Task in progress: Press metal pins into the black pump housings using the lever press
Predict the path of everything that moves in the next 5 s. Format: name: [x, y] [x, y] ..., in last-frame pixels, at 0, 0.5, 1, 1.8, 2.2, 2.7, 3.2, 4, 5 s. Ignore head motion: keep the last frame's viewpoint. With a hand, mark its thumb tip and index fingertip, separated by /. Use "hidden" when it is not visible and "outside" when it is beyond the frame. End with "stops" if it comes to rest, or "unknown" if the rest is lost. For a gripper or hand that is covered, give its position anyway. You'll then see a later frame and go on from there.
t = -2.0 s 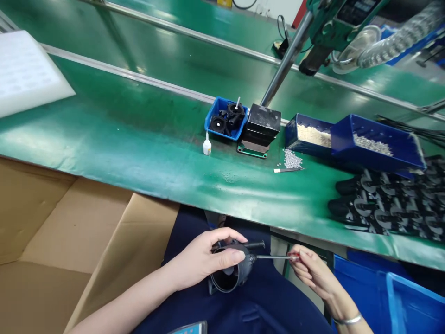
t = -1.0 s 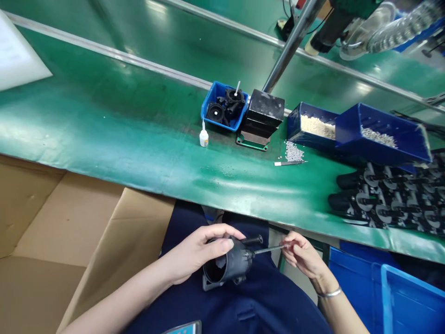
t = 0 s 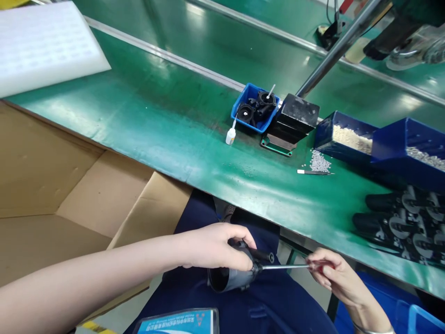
black pump housing: [235, 269] [234, 268] [232, 267] [234, 269] [235, 268] [234, 261] [214, 216] [217, 211] [199, 198]
red-handled screwdriver: [303, 266] [300, 262] [295, 260] [291, 259] [290, 261] [296, 256] [271, 188] [270, 170] [270, 170]
left hand: [251, 269]/[256, 258] [254, 275]/[255, 258] [252, 269]/[253, 254] [255, 269]/[253, 255] [254, 268]/[253, 255] [252, 256]/[252, 245] [221, 199]/[223, 198] [227, 198]/[226, 193] [204, 177]/[208, 182]
right hand: [322, 269]/[309, 260] [312, 255]/[301, 258] [312, 264]/[303, 255] [304, 260]/[295, 255] [303, 259]/[294, 255] [310, 256]/[300, 253] [284, 208]/[280, 195] [230, 201]/[227, 198] [224, 137]/[226, 133]

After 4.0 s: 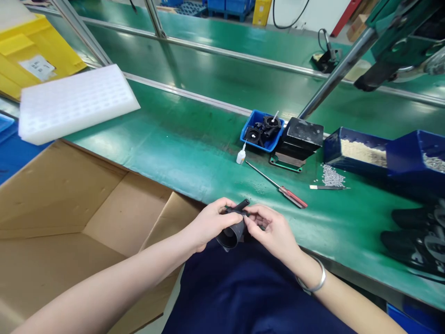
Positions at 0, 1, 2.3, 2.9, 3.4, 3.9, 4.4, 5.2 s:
black pump housing: [234, 229] [217, 217] [230, 201] stops
small white glue bottle: [241, 156] [243, 154] [276, 179] [282, 177] [279, 179] [277, 179] [274, 180] [274, 182]
left hand: [243, 216]/[241, 211] [221, 197]/[224, 201] [243, 186]/[237, 191] [248, 185]/[236, 187] stops
right hand: [245, 220]/[243, 216] [236, 158]/[238, 154] [278, 169]/[274, 180] [277, 174]/[276, 180] [274, 177]/[273, 181] [273, 177]/[273, 182] [270, 180]/[269, 181] [270, 182]/[269, 181]

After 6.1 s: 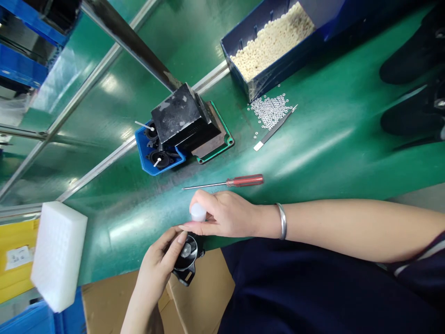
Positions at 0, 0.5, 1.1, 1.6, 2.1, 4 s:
black pump housing: [187, 254] [185, 255] [155, 291] [163, 312] [165, 312] [181, 272]
small white glue bottle: [198, 212] [199, 199] [166, 221] [132, 214] [138, 196] [127, 203]
left hand: [186, 233]/[190, 226] [182, 234]/[190, 227] [124, 291]/[152, 258] [131, 324]/[155, 279] [133, 327]/[155, 283] [155, 272]/[170, 246]
right hand: [184, 231]/[196, 214] [185, 210]/[200, 201] [183, 206]/[180, 195] [146, 214]/[146, 200] [151, 196]/[145, 189] outside

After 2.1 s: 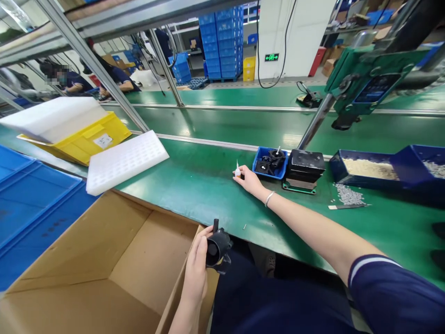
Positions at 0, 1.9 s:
black pump housing: [218, 249] [230, 237]
left hand: [204, 235]/[213, 227] [228, 218]/[227, 215]
right hand: [234, 178]/[235, 172] outside

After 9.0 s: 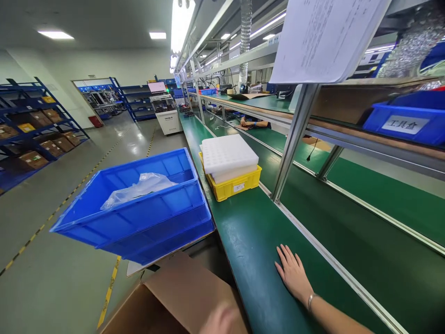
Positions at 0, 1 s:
left hand: [239, 316]/[236, 291] [240, 185]/[239, 179]

